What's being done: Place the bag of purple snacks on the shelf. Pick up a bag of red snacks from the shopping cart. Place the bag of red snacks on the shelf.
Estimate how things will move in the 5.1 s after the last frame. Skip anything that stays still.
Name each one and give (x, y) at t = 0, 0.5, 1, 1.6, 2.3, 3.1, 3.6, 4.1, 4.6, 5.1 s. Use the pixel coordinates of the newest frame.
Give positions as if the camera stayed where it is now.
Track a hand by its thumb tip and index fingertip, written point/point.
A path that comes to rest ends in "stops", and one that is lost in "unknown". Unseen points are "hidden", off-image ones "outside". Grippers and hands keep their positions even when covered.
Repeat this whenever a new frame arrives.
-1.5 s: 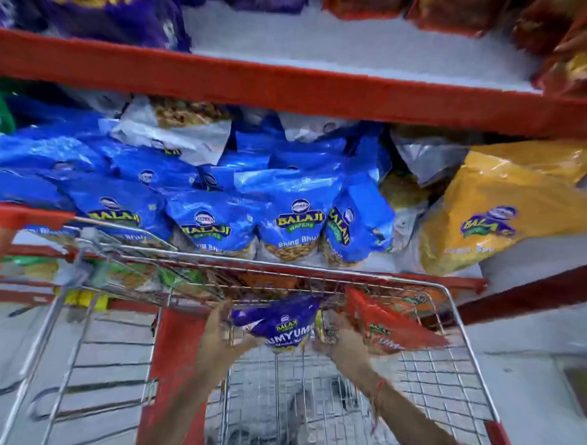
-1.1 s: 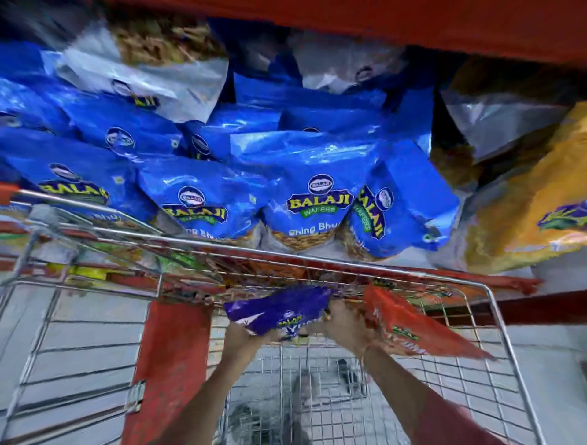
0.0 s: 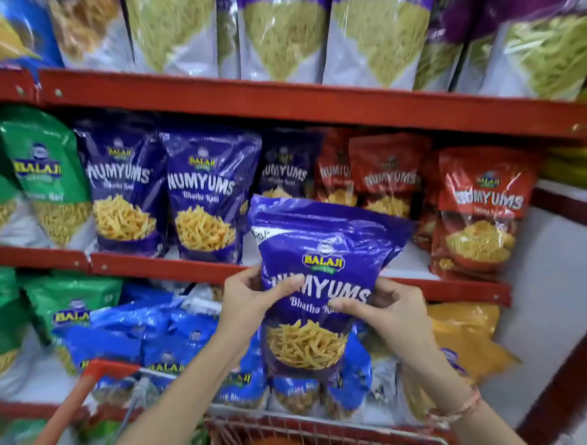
purple Numyums snack bag: (316, 286) (322, 196) (300, 193) (300, 203) stops
red Numyums snack bag: outside outside outside outside outside outside outside (426, 413) (437, 220) (384, 199)
left hand: (302, 289)/(292, 271) (315, 178)/(307, 179) (292, 179)/(287, 179) (250, 215)/(267, 216) (304, 329)/(311, 325) outside outside (414, 433)/(393, 407) (430, 228)/(411, 217) (378, 197)/(374, 189)
right hand: (335, 311)/(339, 284) (336, 195)/(340, 184) (312, 192)/(317, 180) (332, 213)/(322, 217) (384, 372)/(383, 354) outside outside (453, 438)/(444, 429) (464, 236)/(459, 227) (395, 203)/(398, 196)

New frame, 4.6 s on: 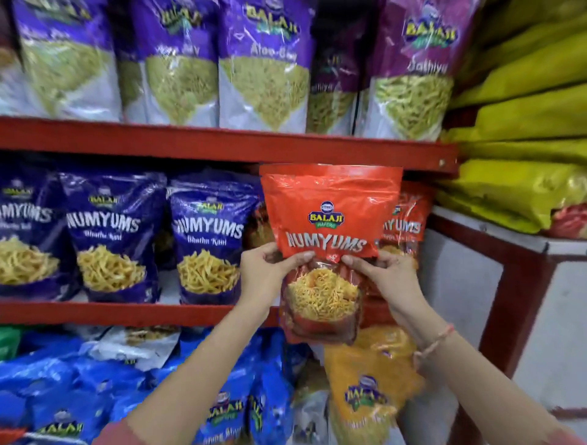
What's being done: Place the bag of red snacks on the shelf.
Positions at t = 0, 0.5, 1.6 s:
red Numyums snack bag: (326, 248) (306, 221) (309, 232)
left hand: (314, 256)/(302, 246) (296, 227)/(290, 220) (279, 258)/(277, 257)
right hand: (345, 262)/(347, 254) (313, 231)/(318, 225) (335, 253)/(325, 257)

